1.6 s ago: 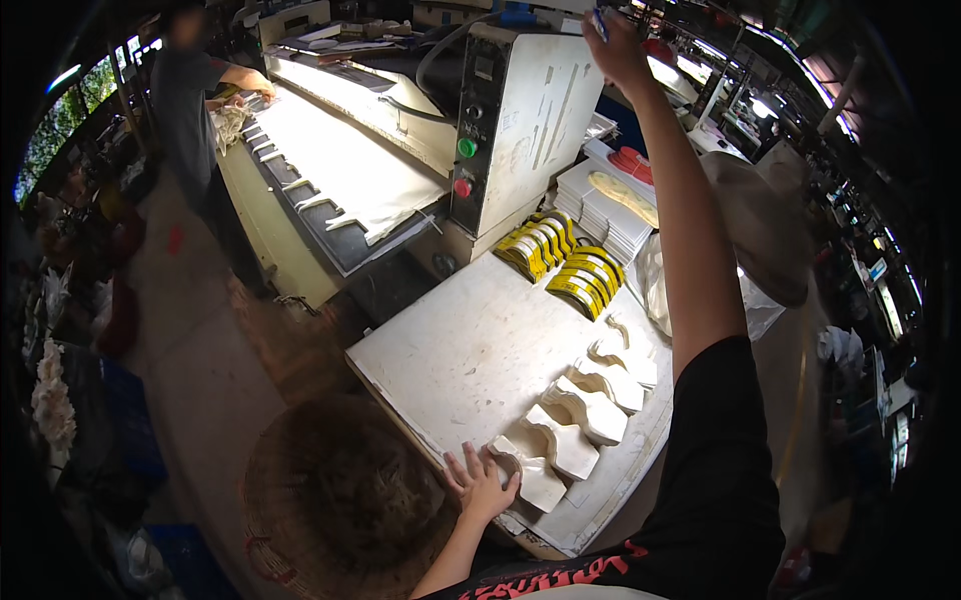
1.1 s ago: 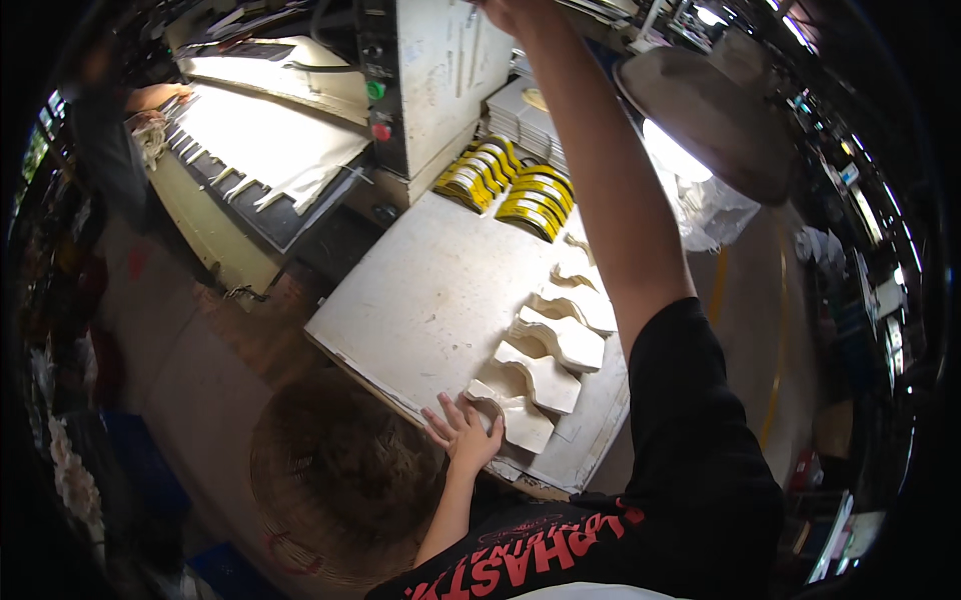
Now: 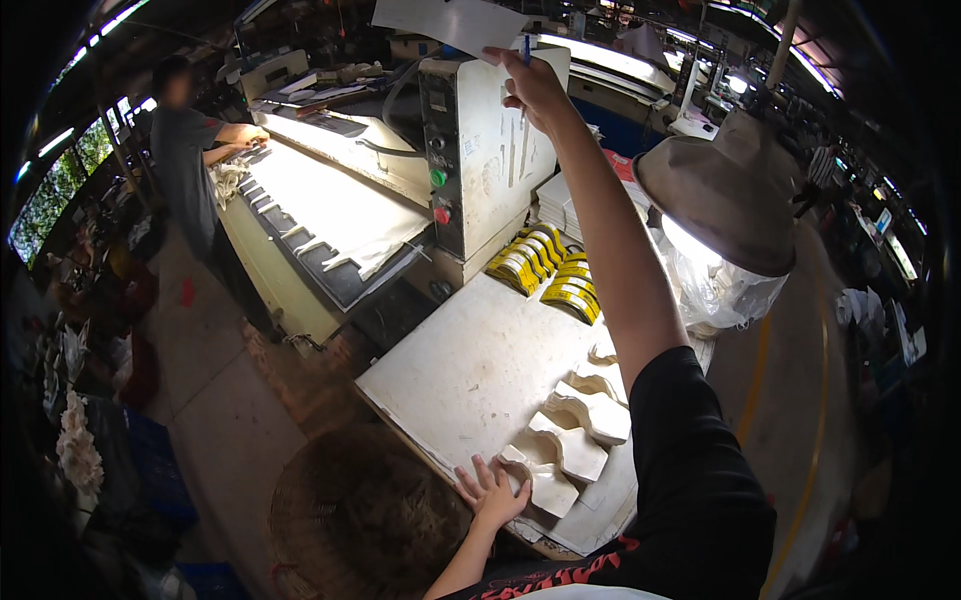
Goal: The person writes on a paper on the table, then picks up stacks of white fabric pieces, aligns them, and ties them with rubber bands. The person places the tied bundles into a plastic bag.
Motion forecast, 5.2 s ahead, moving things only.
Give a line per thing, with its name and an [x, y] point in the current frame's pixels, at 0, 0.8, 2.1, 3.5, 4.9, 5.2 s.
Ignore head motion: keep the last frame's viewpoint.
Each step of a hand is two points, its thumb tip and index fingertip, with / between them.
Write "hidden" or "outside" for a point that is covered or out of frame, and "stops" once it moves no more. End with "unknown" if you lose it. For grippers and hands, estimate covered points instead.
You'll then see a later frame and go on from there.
long white paper sheet: [451, 21] [611, 499] [638, 467] [625, 474] stops
blue ballpoint pen: [527, 51] [698, 427] [669, 448] [645, 432] [648, 402] [638, 391]
left hand: [530, 484]/[494, 462] [517, 479]/[486, 458] [571, 523]/[529, 515] [813, 468]/[821, 468] [601, 476]/[569, 451] [590, 470]/[563, 446]
right hand: [503, 53]/[482, 56] [678, 428]/[664, 437] [660, 452]/[669, 453] [638, 437]/[652, 450] [638, 409]/[642, 385] [633, 394]/[636, 375]

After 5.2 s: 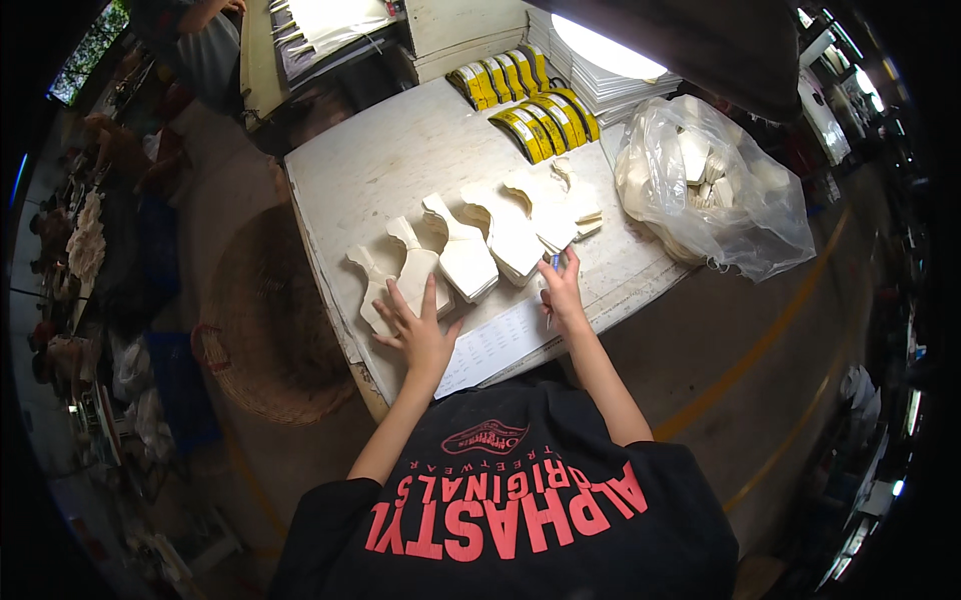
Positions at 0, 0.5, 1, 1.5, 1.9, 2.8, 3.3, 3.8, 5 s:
long white paper sheet: [493, 343] [493, 343] [509, 334] [505, 312] [493, 311] stops
blue ballpoint pen: [556, 265] [532, 238] [549, 277] [567, 321] [524, 327] [514, 344] [516, 344] [517, 341] [525, 338]
left hand: [459, 323]/[431, 278] [446, 285]/[413, 246] [456, 368]/[464, 347] [470, 358]/[467, 338] stops
right hand: [541, 262]/[568, 249] [520, 239]/[544, 226] [580, 291]/[569, 303] [549, 302]/[540, 316] [493, 314]/[497, 330] [490, 320]/[496, 333] [492, 319]/[497, 332] [494, 317]/[498, 330] [504, 312]/[508, 326]

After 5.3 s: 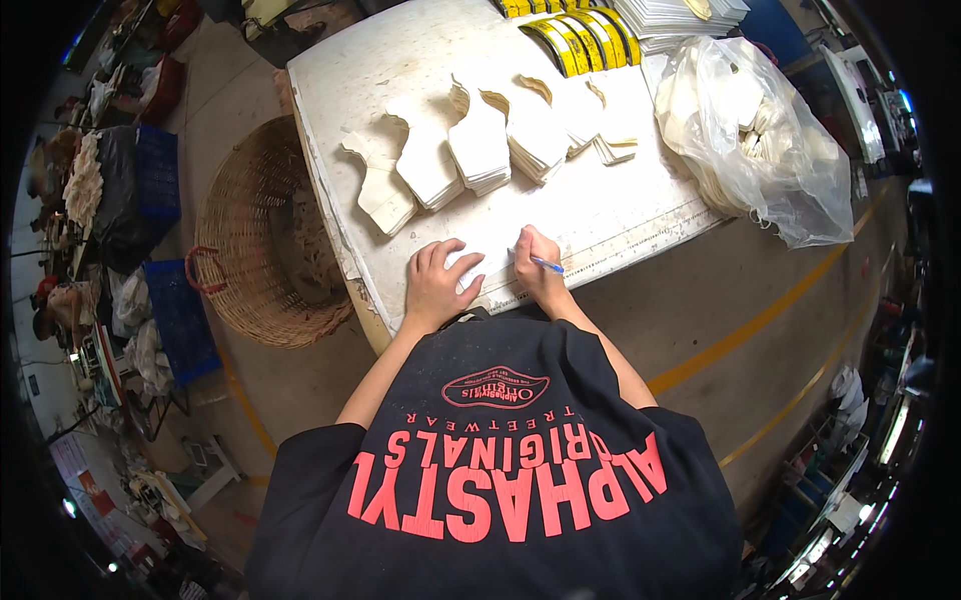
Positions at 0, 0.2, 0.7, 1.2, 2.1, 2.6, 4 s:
blue ballpoint pen: [544, 264] [545, 261] [547, 260] [545, 259] [566, 252] stops
right hand: [521, 232]/[523, 248] [523, 230]/[523, 248] [526, 228]/[526, 246] [530, 225]/[527, 244] [548, 220]/[537, 239] stops

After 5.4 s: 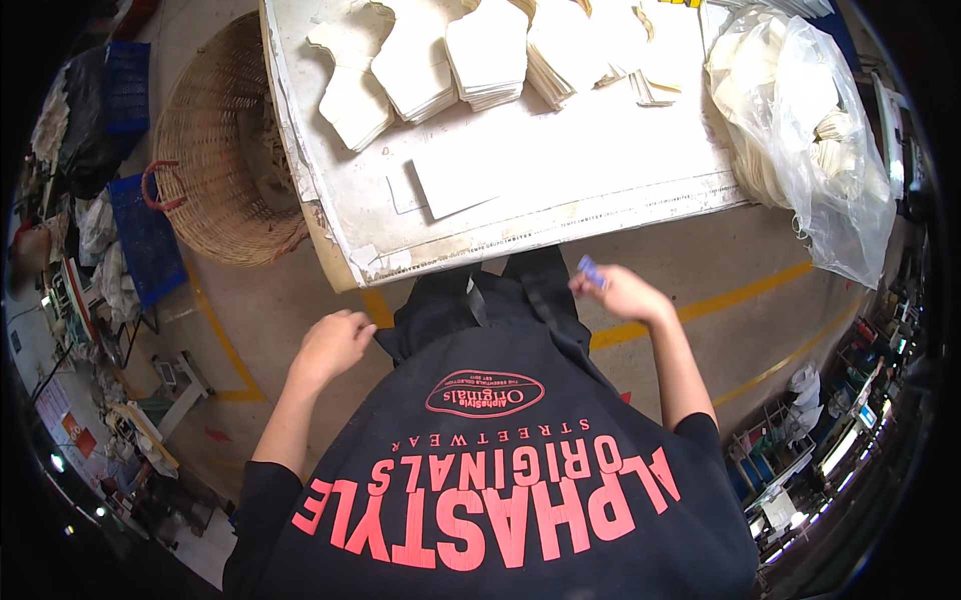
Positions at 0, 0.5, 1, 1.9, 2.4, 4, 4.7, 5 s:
blue ballpoint pen: [590, 273] [598, 266] [590, 291] [604, 218] [563, 193] [556, 203] [559, 194] [591, 195]
left hand: [378, 337]/[372, 335] [437, 350]/[446, 329] [405, 293]/[400, 295] [363, 247]/[370, 258] [481, 208]/[502, 188] stops
right hand: [579, 289]/[574, 293] [580, 278]/[587, 272] [579, 307]/[584, 312] [585, 195]/[566, 218] [529, 150]/[533, 172] [535, 160]/[532, 179] [544, 149]/[536, 171] [568, 152]/[557, 173]

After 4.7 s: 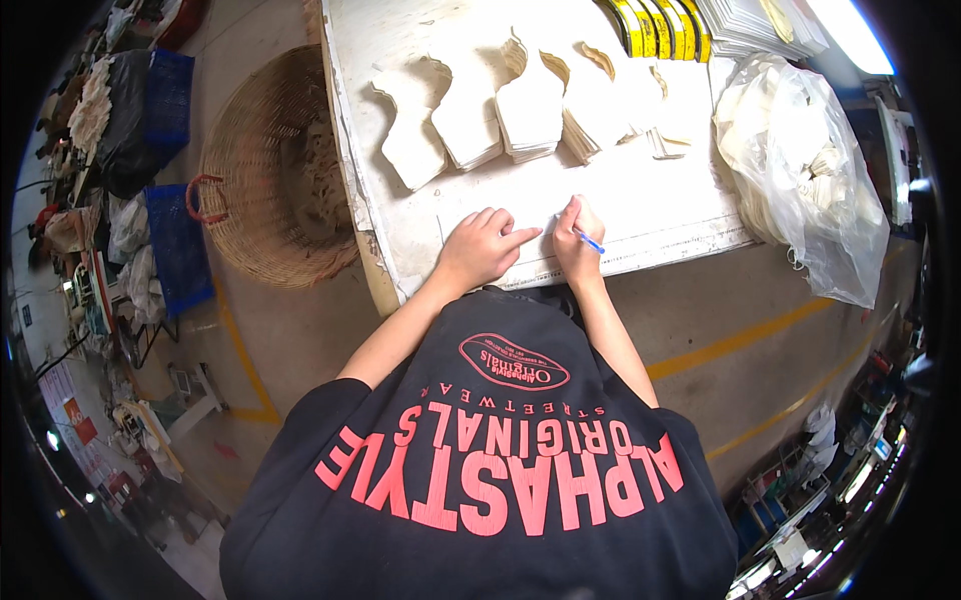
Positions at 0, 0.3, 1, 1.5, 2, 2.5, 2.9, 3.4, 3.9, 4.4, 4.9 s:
blue ballpoint pen: [586, 238] [613, 241] [599, 240] [603, 239] [603, 238] [614, 239] [612, 236] [614, 236] [614, 235] [618, 232] [624, 234]
right hand: [573, 198]/[566, 218] [594, 201]/[584, 220] [582, 199]/[577, 219] [588, 197]/[581, 218] [591, 195]/[583, 217] [603, 196]/[593, 215] [601, 195]/[594, 215] [604, 196]/[595, 216] [607, 195]/[597, 214] [614, 195]/[601, 212] [615, 193]/[608, 212]

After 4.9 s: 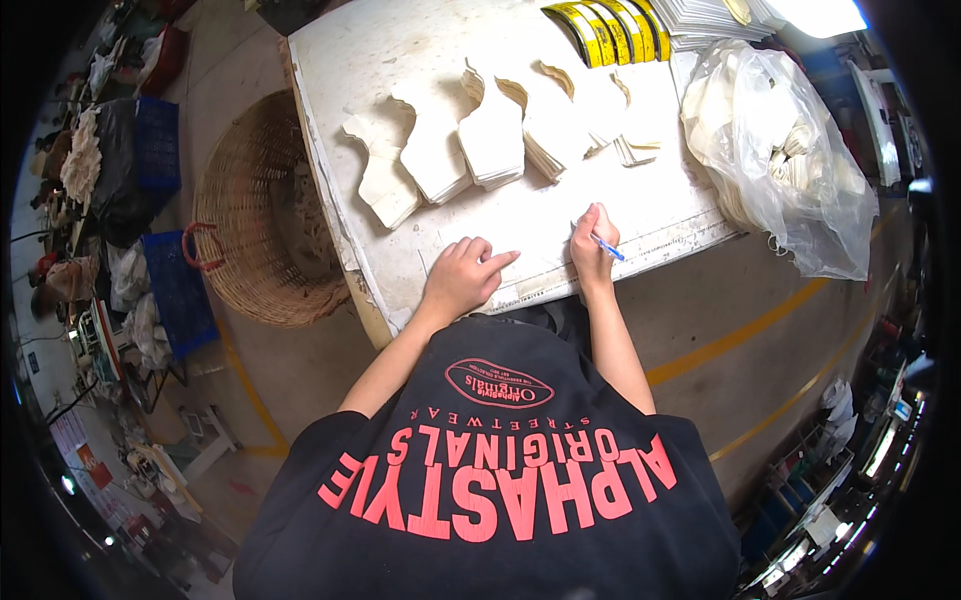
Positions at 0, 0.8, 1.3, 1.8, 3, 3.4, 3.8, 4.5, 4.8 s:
blue ballpoint pen: [604, 244] [604, 244] [604, 241] [604, 242] [652, 188] [641, 192] [634, 202] stops
stack of white fabric pieces: [384, 181] [384, 181] [384, 181] [384, 181] [384, 181] [388, 177] [373, 250] [405, 267] [406, 265]
left hand: [494, 273]/[516, 257] [493, 272]/[515, 255] [493, 272]/[515, 255] [493, 273]/[515, 257] [389, 177]/[360, 158] [400, 182]/[378, 180] [376, 251]/[370, 234] [416, 270]/[387, 263] [416, 268]/[384, 264]
right hand: [590, 206]/[585, 225] [594, 205]/[587, 224] [595, 204]/[588, 224] [599, 205]/[589, 222] [651, 184]/[651, 191] [625, 197]/[629, 195] [625, 211]/[630, 206] stops

